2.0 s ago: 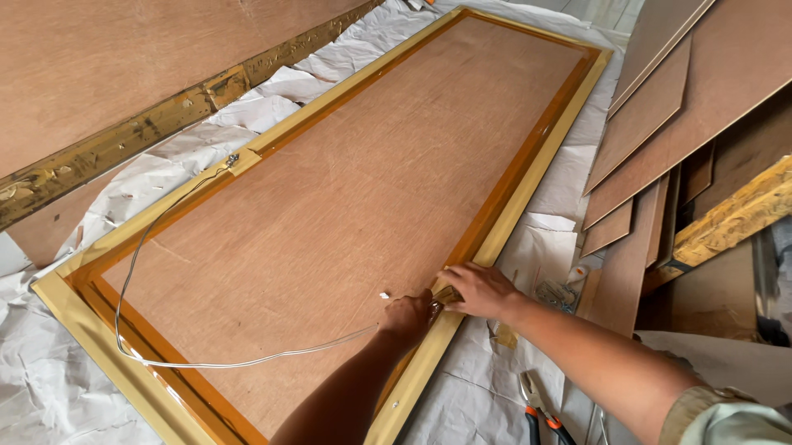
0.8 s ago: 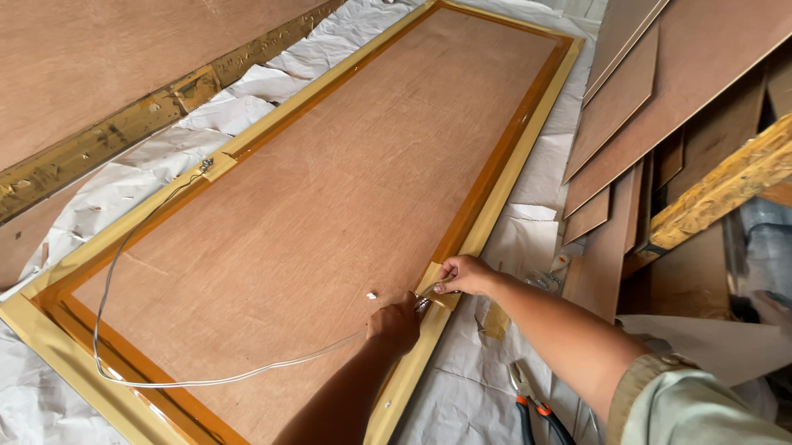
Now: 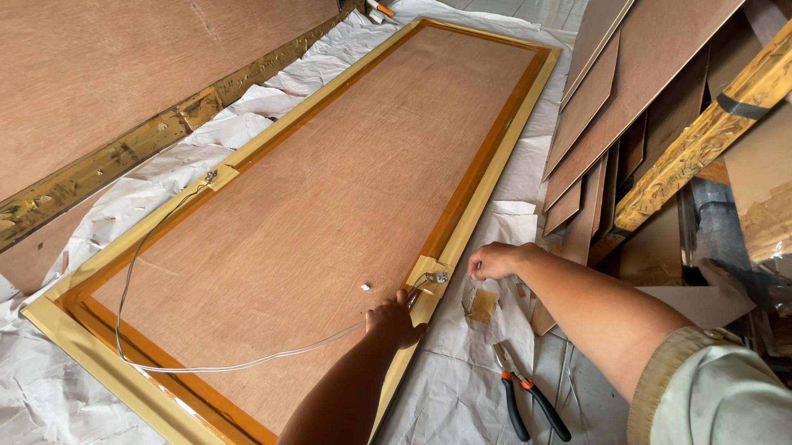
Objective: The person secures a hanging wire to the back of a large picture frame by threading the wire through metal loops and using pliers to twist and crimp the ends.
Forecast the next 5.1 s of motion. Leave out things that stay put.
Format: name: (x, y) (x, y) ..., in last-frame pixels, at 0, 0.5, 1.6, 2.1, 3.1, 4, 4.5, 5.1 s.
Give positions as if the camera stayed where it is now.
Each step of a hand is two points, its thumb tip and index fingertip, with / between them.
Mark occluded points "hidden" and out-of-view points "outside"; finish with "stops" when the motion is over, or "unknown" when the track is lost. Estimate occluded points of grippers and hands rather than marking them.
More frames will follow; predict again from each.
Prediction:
silver hanging wire: (179, 370) (180, 368) (176, 376) (180, 373) (142, 363) (146, 379) (173, 388) (175, 369)
left hand: (427, 327)/(400, 304) (428, 329)/(396, 301) (430, 330)/(398, 303) (428, 330)/(397, 302) (377, 321)/(381, 298) (391, 321)/(393, 330) (412, 308)/(429, 287) (402, 300)/(421, 288)
right hand: (473, 278)/(472, 276) (457, 282)/(439, 272) (461, 279)/(454, 270) (458, 280)/(452, 272) (440, 272)/(437, 271) (397, 346)/(390, 357) (437, 344)/(430, 359) (464, 307)/(459, 305)

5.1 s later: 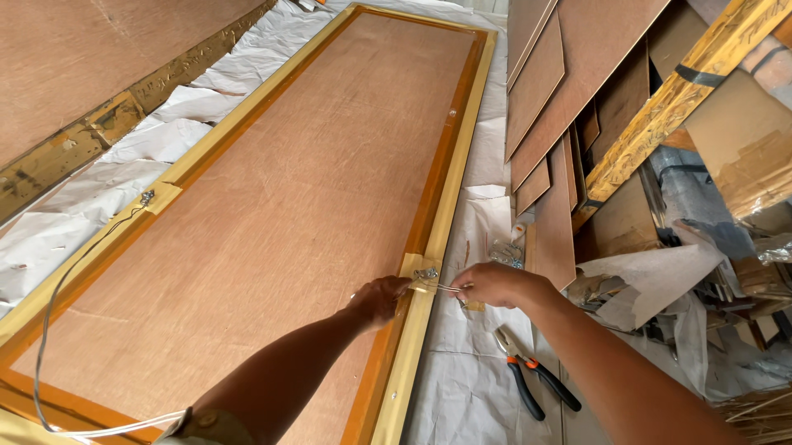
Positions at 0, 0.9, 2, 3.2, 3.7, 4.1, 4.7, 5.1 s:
silver hanging wire: (155, 422) (175, 366) (173, 356) (171, 355) (158, 393) (141, 406) (143, 397) (150, 415)
left hand: (395, 296)/(412, 281) (383, 297)/(416, 271) (419, 268)/(404, 291) (422, 295)/(411, 290) (395, 275)/(387, 282) (380, 283)/(376, 298) (371, 294)/(359, 262) (355, 295)/(358, 306)
right hand: (461, 293)/(453, 291) (468, 297)/(462, 305) (420, 297)/(411, 296) (385, 297)/(383, 300) (381, 278)/(394, 285) (380, 281)/(372, 277) (362, 265)/(354, 266) (397, 232)/(391, 234)

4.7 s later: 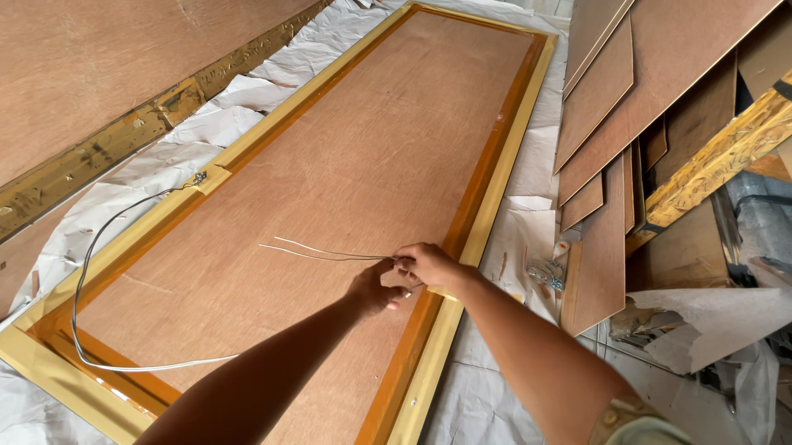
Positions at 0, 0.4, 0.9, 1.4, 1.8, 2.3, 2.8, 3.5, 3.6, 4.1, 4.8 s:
silver hanging wire: (192, 363) (195, 381) (196, 314) (210, 305) (191, 355) (194, 363) (213, 334) (207, 337) (209, 334) (187, 345) (211, 322)
left hand: (408, 296)/(399, 263) (392, 295)/(393, 305) (397, 277)/(387, 282) (409, 311)/(391, 303) (430, 289)/(389, 301) (431, 277)/(404, 287) (432, 317)/(406, 287) (440, 298)/(407, 292) (441, 281)/(407, 299) (404, 287)/(402, 281) (412, 305)/(408, 301)
right hand: (401, 266)/(394, 266) (440, 237)/(433, 238) (441, 298)/(428, 298) (428, 309)/(411, 298) (444, 267)/(426, 261) (448, 274)/(442, 271) (430, 264)/(431, 274) (457, 260)/(459, 266) (451, 271)/(449, 281) (422, 285)/(421, 285) (424, 285)/(420, 288)

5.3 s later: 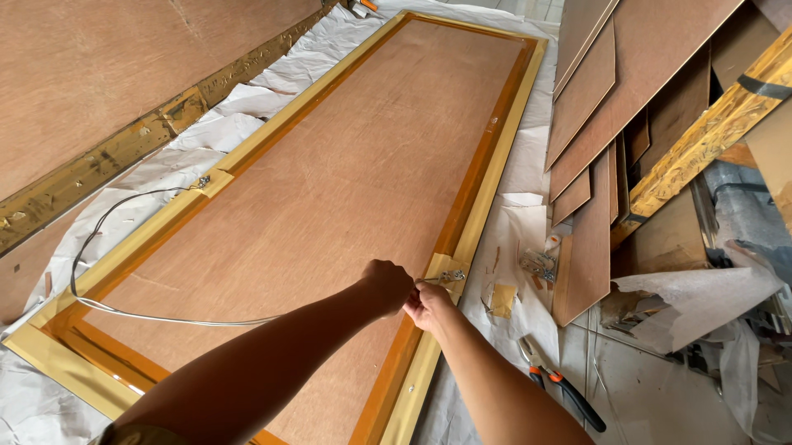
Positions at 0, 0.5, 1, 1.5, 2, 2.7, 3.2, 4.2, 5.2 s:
silver hanging wire: (210, 324) (181, 339) (175, 360) (172, 342) (232, 249) (247, 246) (256, 266) (226, 312) (217, 352)
left hand: (390, 299)/(392, 294) (384, 282)/(387, 284) (383, 305)/(370, 297) (341, 330)/(344, 290) (402, 269)/(376, 267) (423, 250)/(398, 245) (443, 283)/(430, 279) (420, 276)/(409, 294) (410, 311)/(391, 334)
right hand: (416, 280)/(411, 283) (420, 279)/(412, 283) (422, 284)/(419, 291) (421, 283)/(416, 290) (420, 289)/(418, 294) (424, 291)/(428, 296) (407, 287)/(416, 287) (413, 288)/(413, 288) (421, 257)/(426, 264)

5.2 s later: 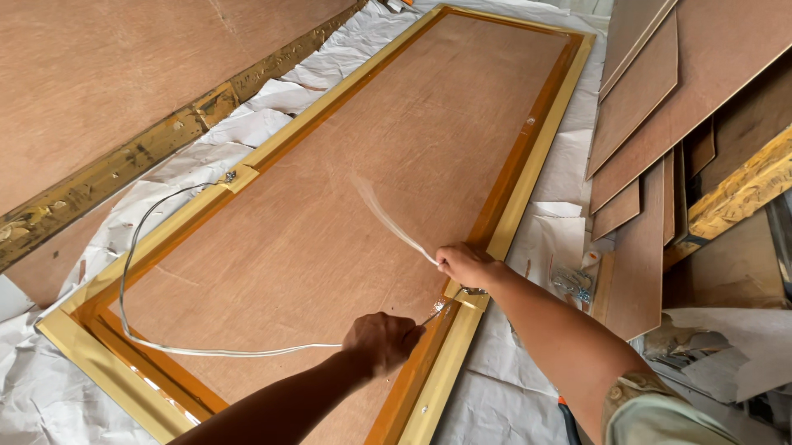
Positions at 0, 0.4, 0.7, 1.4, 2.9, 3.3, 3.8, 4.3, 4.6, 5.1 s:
silver hanging wire: (223, 354) (215, 370) (215, 348) (186, 340) (227, 373) (218, 378) (218, 378) (217, 385) (218, 389) (217, 378)
black and orange pliers: (564, 408) (564, 408) (564, 408) hidden (502, 310) (506, 309) (505, 291) (485, 276) (506, 274) (501, 310)
left hand: (423, 326)/(402, 349) (393, 314)/(373, 337) (382, 293)/(370, 309) (392, 276)/(383, 272) (447, 325)/(446, 326) (453, 327)/(456, 330) (450, 332)/(454, 333) (482, 322)/(426, 290) (497, 309)/(440, 290) (474, 297)/(448, 289)
right hand: (440, 266)/(446, 273) (452, 255)/(455, 257) (456, 255)/(451, 264) (471, 302)/(454, 278) (497, 296)/(508, 302) (503, 295)/(514, 301) (499, 278)/(513, 281) (490, 276)/(505, 273) (490, 278)/(504, 278) (493, 303)/(506, 315)

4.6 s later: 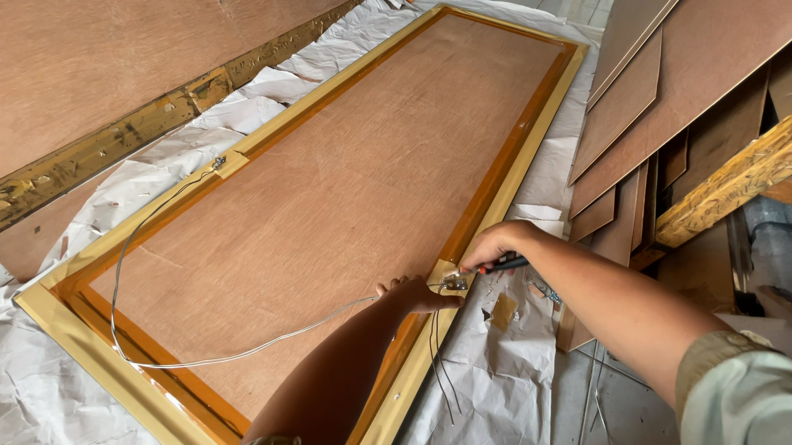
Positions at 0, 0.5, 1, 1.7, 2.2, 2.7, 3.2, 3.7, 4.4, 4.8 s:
silver hanging wire: (198, 363) (197, 355) (193, 358) (189, 358) (191, 358) (183, 354) (180, 359) (181, 360) (169, 335) (171, 342)
black and orange pliers: (480, 268) (472, 304) (459, 314) (457, 314) (454, 311) (435, 320) (444, 311) (456, 309) (450, 309) (437, 309)
left hand: (470, 301)/(419, 282) (451, 291)/(428, 282) (449, 301)/(428, 283) (431, 310)/(442, 281) (429, 311)/(443, 284) (433, 310)/(445, 283) (435, 309)/(443, 283) (425, 312)/(441, 284) (433, 303)/(445, 283) (431, 304)/(442, 281)
right hand: (468, 274)/(481, 274) (469, 297)/(480, 309) (452, 306)/(460, 317) (455, 319)/(455, 310) (450, 311)/(451, 326) (441, 305)/(438, 327) (447, 308)/(457, 317) (462, 305)/(466, 305) (452, 297)/(460, 310) (443, 304)/(450, 320)

